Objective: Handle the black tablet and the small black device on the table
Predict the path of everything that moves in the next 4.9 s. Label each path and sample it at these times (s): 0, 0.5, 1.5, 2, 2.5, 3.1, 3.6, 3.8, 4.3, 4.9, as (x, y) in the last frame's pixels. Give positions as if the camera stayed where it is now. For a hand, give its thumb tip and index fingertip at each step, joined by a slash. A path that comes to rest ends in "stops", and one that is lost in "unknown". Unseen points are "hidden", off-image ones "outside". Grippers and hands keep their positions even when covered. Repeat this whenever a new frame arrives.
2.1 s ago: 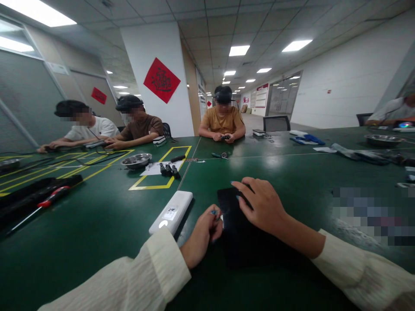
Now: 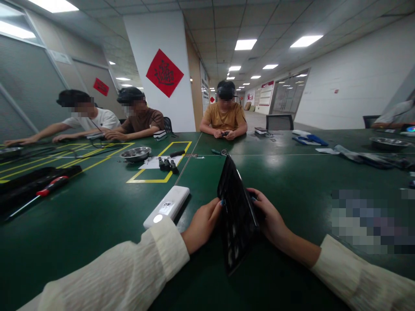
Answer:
black tablet with rear module: (236, 213) (230, 213) stops

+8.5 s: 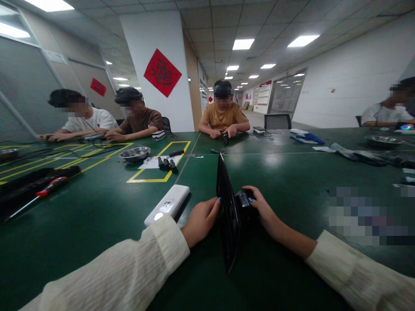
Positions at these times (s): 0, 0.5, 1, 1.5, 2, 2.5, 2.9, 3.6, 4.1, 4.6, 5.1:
left hand: (221, 201)/(223, 213) (220, 201)/(221, 213) (219, 204)/(223, 204) (221, 202)/(223, 213) (220, 202)/(223, 211) (221, 203)/(223, 207) (221, 204)/(223, 214) (220, 202)/(223, 206) (221, 202)/(223, 211) (221, 203)/(220, 217) (219, 203)/(220, 205)

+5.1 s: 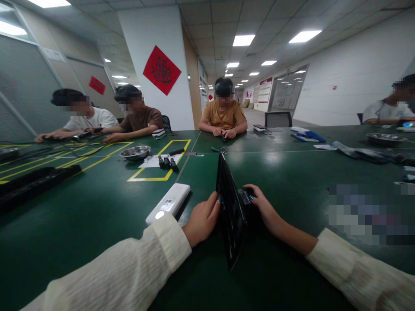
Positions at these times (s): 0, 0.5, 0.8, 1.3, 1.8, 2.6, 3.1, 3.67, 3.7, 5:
left hand: (219, 202)/(221, 204) (222, 200)/(223, 211) (222, 201)/(222, 215) (221, 200)/(221, 208) (221, 201)/(223, 209) (221, 199)/(223, 210) (222, 199)/(219, 216) (221, 198)/(218, 219) (220, 198)/(217, 219) (219, 203)/(219, 203)

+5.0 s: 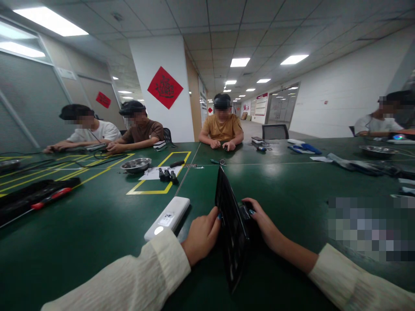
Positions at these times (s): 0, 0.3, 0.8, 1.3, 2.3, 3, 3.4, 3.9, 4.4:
left hand: (220, 217)/(220, 217) (222, 216)/(221, 229) (221, 215)/(220, 220) (220, 217)/(220, 220) (222, 216)/(222, 223) (222, 218)/(223, 224) (222, 216)/(220, 231) (221, 216)/(220, 224) (222, 215)/(221, 226)

